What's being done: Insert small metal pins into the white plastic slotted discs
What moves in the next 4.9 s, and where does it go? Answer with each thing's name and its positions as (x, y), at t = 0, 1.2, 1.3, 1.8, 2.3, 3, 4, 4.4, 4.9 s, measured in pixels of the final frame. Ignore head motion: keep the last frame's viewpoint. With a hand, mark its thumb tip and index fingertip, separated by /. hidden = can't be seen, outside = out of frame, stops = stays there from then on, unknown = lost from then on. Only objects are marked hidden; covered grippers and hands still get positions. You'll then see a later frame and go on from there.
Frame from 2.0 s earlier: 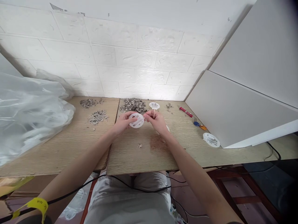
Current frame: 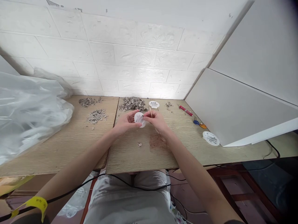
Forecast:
white plastic slotted disc: (140, 119) (136, 126) (136, 126) (138, 126) (138, 126) (140, 119) (136, 116) stops
thin wooden stick: (151, 113) (146, 114) (146, 114) (147, 113) (148, 113) (151, 112) (143, 118) stops
left hand: (142, 124)/(141, 110) (140, 118)/(139, 120) (141, 118)/(139, 120) (141, 119)/(139, 119) (142, 120)/(140, 120) (139, 116)/(137, 111) (134, 110)/(139, 114) stops

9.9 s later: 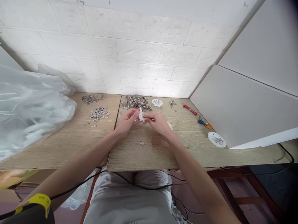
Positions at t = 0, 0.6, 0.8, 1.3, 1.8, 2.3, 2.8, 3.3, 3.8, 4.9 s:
white plastic slotted disc: (141, 115) (138, 114) (140, 115) (141, 116) (141, 115) (133, 113) (133, 113) (133, 115) stops
thin wooden stick: (147, 118) (146, 116) (147, 117) (147, 119) (148, 118) (139, 118) stops
left hand: (139, 110)/(141, 110) (135, 107)/(141, 111) (137, 109)/(142, 110) (140, 112)/(144, 111) (140, 112)/(143, 111) (130, 103)/(134, 111) (129, 103)/(132, 112) (129, 105)/(134, 111) (129, 104)/(134, 113) (132, 106)/(137, 114)
right hand: (147, 119)/(140, 118) (146, 118)/(140, 115) (146, 119)/(140, 117) (146, 119)/(140, 119) (146, 119)/(140, 118) (139, 118)/(135, 120) (138, 119)/(135, 124) (138, 120)/(134, 124) (138, 121)/(135, 125) (139, 122)/(137, 128)

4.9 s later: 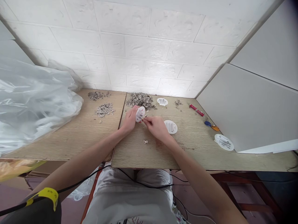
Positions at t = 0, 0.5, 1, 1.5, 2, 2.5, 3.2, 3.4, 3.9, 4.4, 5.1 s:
white plastic slotted disc: (140, 114) (144, 115) (142, 113) (143, 113) (145, 113) (145, 114) (151, 110) (152, 110) (148, 112) (146, 112) (146, 125)
left hand: (138, 104)/(142, 112) (142, 106)/(145, 113) (139, 104)/(144, 110) (140, 107)/(145, 110) (141, 108)/(146, 111) (142, 109)/(147, 112) (147, 110)/(147, 107) (148, 111)/(148, 108) (146, 108)/(147, 107) (147, 112)/(145, 112) (146, 119)/(144, 121)
right hand: (144, 120)/(142, 126) (145, 120)/(144, 125) (145, 118)/(144, 125) (145, 118)/(144, 124) (144, 119)/(142, 125) (143, 119)/(141, 124) (154, 109)/(158, 114) (154, 109)/(159, 114) (154, 109)/(157, 114) (150, 112)/(152, 115) (148, 121)/(149, 123)

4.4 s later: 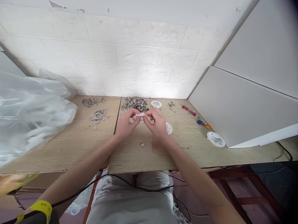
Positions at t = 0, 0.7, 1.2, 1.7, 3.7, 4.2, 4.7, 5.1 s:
white plastic slotted disc: (140, 116) (141, 128) (140, 130) (139, 131) hidden (140, 128) (142, 128) (143, 130)
thin wooden stick: hidden hidden hidden hidden hidden hidden (84, 106) (101, 109)
left hand: (142, 116)/(139, 115) (141, 122)/(139, 124) (141, 128)/(139, 128) (141, 123)/(137, 128) unknown
right hand: (144, 116)/(146, 118) (144, 124)/(145, 126) (144, 127)/(146, 126) (140, 124)/(144, 125) unknown

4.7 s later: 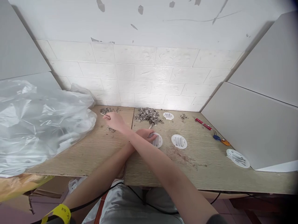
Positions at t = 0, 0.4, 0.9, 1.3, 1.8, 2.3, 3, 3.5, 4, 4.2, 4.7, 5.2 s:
white plastic slotted disc: (156, 140) (157, 142) (157, 142) (157, 142) (155, 142) (155, 142) (155, 142) (156, 142) (154, 129) (153, 127) stops
thin wooden stick: (104, 115) (117, 119) (127, 118) (139, 118) (155, 117) (164, 118) (156, 121) (162, 121) (162, 118) (161, 118) (161, 118) (160, 122)
left hand: (155, 136)/(153, 137) (156, 137)/(155, 137) (156, 136)/(155, 137) (156, 136)/(153, 139) (152, 132)/(153, 133) (150, 121)/(150, 122) (152, 125)/(147, 122) (156, 150)/(158, 124) (156, 135)/(153, 119) (155, 131)/(150, 118) (154, 126)/(152, 120) (154, 125)/(152, 120)
right hand: (108, 121)/(103, 123) (116, 124)/(114, 125) (115, 125)/(115, 129) (117, 128)/(114, 128) (144, 119)/(141, 117) (154, 121)/(155, 119) (150, 124)/(149, 125) (158, 124)/(160, 127) (157, 124)/(157, 126) (156, 122)/(155, 124) (155, 120)/(157, 125) (154, 121)/(158, 127)

